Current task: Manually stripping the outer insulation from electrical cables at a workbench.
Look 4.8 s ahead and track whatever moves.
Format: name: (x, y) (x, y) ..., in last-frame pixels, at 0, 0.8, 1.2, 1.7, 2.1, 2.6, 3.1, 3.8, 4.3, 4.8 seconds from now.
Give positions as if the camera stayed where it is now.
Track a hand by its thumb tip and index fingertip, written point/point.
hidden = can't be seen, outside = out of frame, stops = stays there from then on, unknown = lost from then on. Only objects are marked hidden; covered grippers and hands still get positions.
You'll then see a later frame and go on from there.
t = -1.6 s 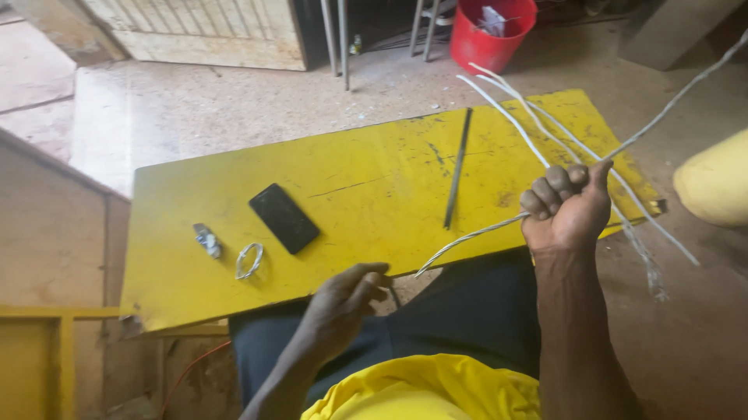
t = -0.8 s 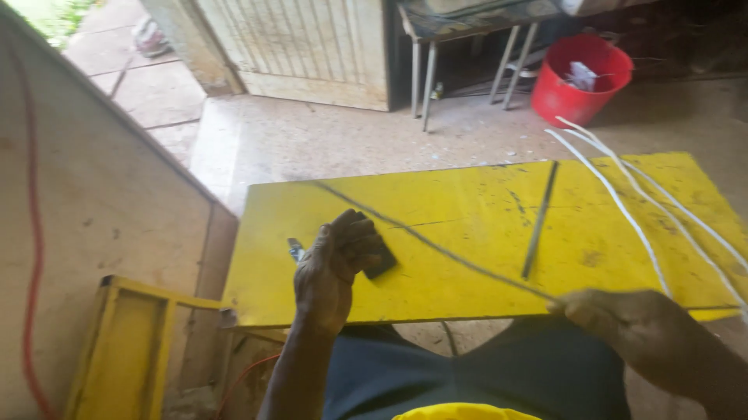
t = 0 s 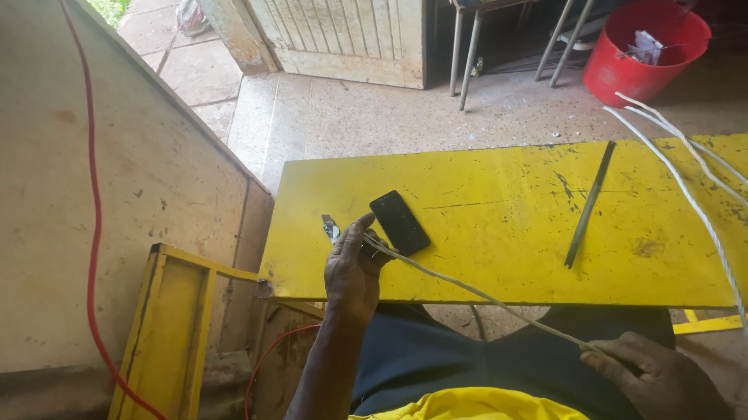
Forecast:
twisted multi-strand silver cable: (538, 325) (542, 316) (519, 346) (525, 334) (528, 332) (512, 345) (503, 346) (503, 313) (494, 306) (551, 283)
thin single wire strand: hidden hidden hidden hidden hidden hidden (445, 318) (478, 301) (469, 303) (480, 296)
left hand: (355, 227)/(371, 215) (359, 233)/(360, 229) (347, 238)/(350, 235) (365, 236)/(366, 237) (388, 255)/(385, 263) (415, 275)/(408, 251) (445, 274)/(427, 278) (458, 300)/(475, 286) (454, 281)/(460, 293) (458, 283)/(471, 287)
right hand: (588, 360)/(584, 354) (606, 351)/(612, 386) (559, 352)/(559, 384) (550, 344)/(550, 364) (554, 358)/(552, 349) (533, 379)/(542, 407) (516, 364)/(517, 390) (512, 334)/(526, 359) (526, 325)/(515, 337) (563, 287)/(551, 307)

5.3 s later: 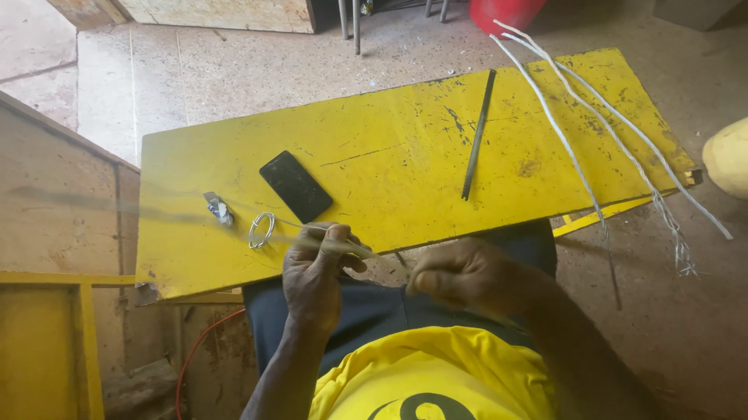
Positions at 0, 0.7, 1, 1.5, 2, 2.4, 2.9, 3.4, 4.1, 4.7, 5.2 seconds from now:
twisted multi-strand silver cable: (380, 258) (546, 144) (536, 138) (525, 172) stops
thin single wire strand: (333, 245) (270, 229) (303, 233) (282, 208) (295, 220) (357, 250) (383, 250) (418, 260) (396, 266) (374, 285) (357, 296)
left hand: (333, 230)/(346, 235) (234, 215)/(247, 224) (270, 222)/(283, 229) (295, 208)/(310, 210) (235, 207)/(249, 206) (342, 238)/(345, 243) (315, 242)/(317, 212) (337, 265)/(342, 287) (314, 229)/(348, 234) (259, 228)/(326, 243) (273, 237)/(317, 262)
right hand: (421, 273)/(410, 293) (542, 152)/(534, 154) (531, 141)/(532, 150) (421, 240)/(406, 219) (441, 250)/(430, 236) (410, 280)/(397, 244) (433, 279)/(416, 260) (461, 271)/(443, 253) (424, 288)/(402, 264) (401, 303)/(379, 286) (388, 316)/(365, 293)

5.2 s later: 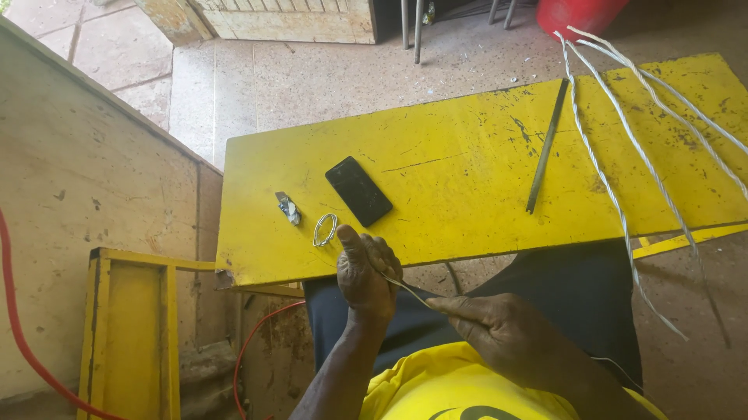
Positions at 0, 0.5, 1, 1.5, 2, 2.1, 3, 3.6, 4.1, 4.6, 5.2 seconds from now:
thin single wire strand: (421, 300) (446, 296) (464, 298) (434, 259) (406, 270) (412, 284) (452, 291) (402, 259) (401, 259) (407, 259) (405, 268)
left hand: (346, 236)/(384, 263) (412, 287)/(423, 289) (443, 322)/(451, 339) (406, 258)/(430, 268) (366, 238)/(386, 240) (365, 239)/(385, 241) (436, 312)/(433, 322) (367, 241)/(394, 252) (369, 240)/(408, 237) (366, 237)/(419, 231) (376, 244)/(404, 250)
right hand: (451, 323)/(427, 298) (484, 313)/(461, 297) (483, 287)/(476, 279) (470, 275)/(455, 252) (426, 303)/(435, 306) (423, 302)/(434, 308) (474, 290)/(477, 287) (438, 312)/(423, 262) (451, 293)/(430, 262) (453, 278)/(443, 278) (441, 290)/(436, 275)

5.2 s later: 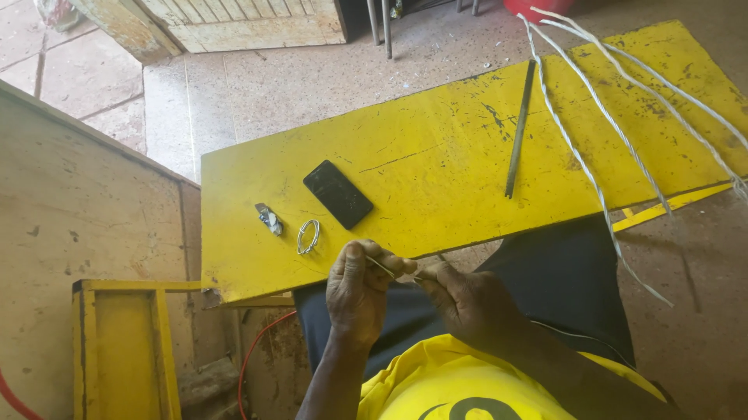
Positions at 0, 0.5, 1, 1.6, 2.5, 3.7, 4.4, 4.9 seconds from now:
thin single wire strand: (386, 268) (447, 273) (429, 251) (372, 243) (408, 277) (376, 261) (367, 233) (336, 227)
left hand: (353, 248)/(381, 251) (377, 257)/(386, 233) (401, 267)/(405, 291) (350, 225)/(370, 223) (393, 285)/(382, 307) (369, 251)/(404, 236) (347, 224)/(378, 215) (322, 217)/(337, 204)
right hand: (425, 287)/(419, 271) (441, 272)/(448, 275) (457, 249)/(458, 233) (422, 295)/(399, 264) (414, 283)/(424, 267) (416, 267)/(413, 271) (419, 284)/(406, 280) (417, 290)/(405, 261)

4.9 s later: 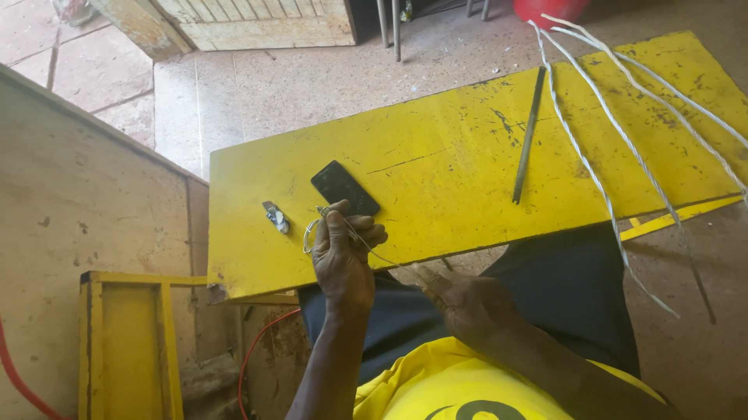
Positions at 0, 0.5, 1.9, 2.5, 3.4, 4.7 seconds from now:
thin single wire strand: (346, 229) (399, 284) (430, 285) (428, 302) (441, 290) (405, 296)
left hand: (332, 218)/(348, 206) (399, 258)/(402, 243) (416, 283)/(425, 298) (426, 311)/(423, 335) (430, 302)/(415, 321) (399, 283)/(426, 280)
right hand: (425, 294)/(413, 265) (447, 284)/(449, 290) (437, 291)/(437, 277) (438, 308)/(454, 312) (462, 282)/(458, 272) (438, 297)/(420, 308)

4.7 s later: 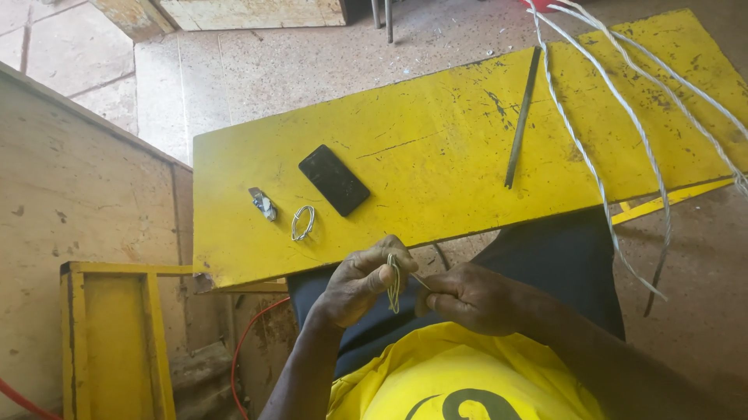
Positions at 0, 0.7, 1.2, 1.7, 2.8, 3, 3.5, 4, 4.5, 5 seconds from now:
thin single wire strand: (394, 283) (372, 237) (373, 248) (365, 241) (398, 253) (414, 260) (430, 264) (425, 254) (417, 251) (422, 257)
left hand: (388, 270)/(416, 267) (359, 221)/(372, 221) (359, 219)/(368, 230) (343, 223)/(363, 222) (384, 249)/(415, 241) (414, 265)/(423, 255) (417, 271)/(435, 270) (410, 261)/(422, 276) (411, 260)/(418, 260) (408, 267)/(428, 292)
right hand: (427, 284)/(410, 295) (423, 279)/(419, 277) (413, 297)/(407, 286) (415, 283)/(419, 287) (409, 231)/(425, 259) (430, 218)/(441, 251) (445, 231)/(459, 256) (431, 265)/(432, 229) (423, 250)/(428, 283) (428, 265)/(430, 265)

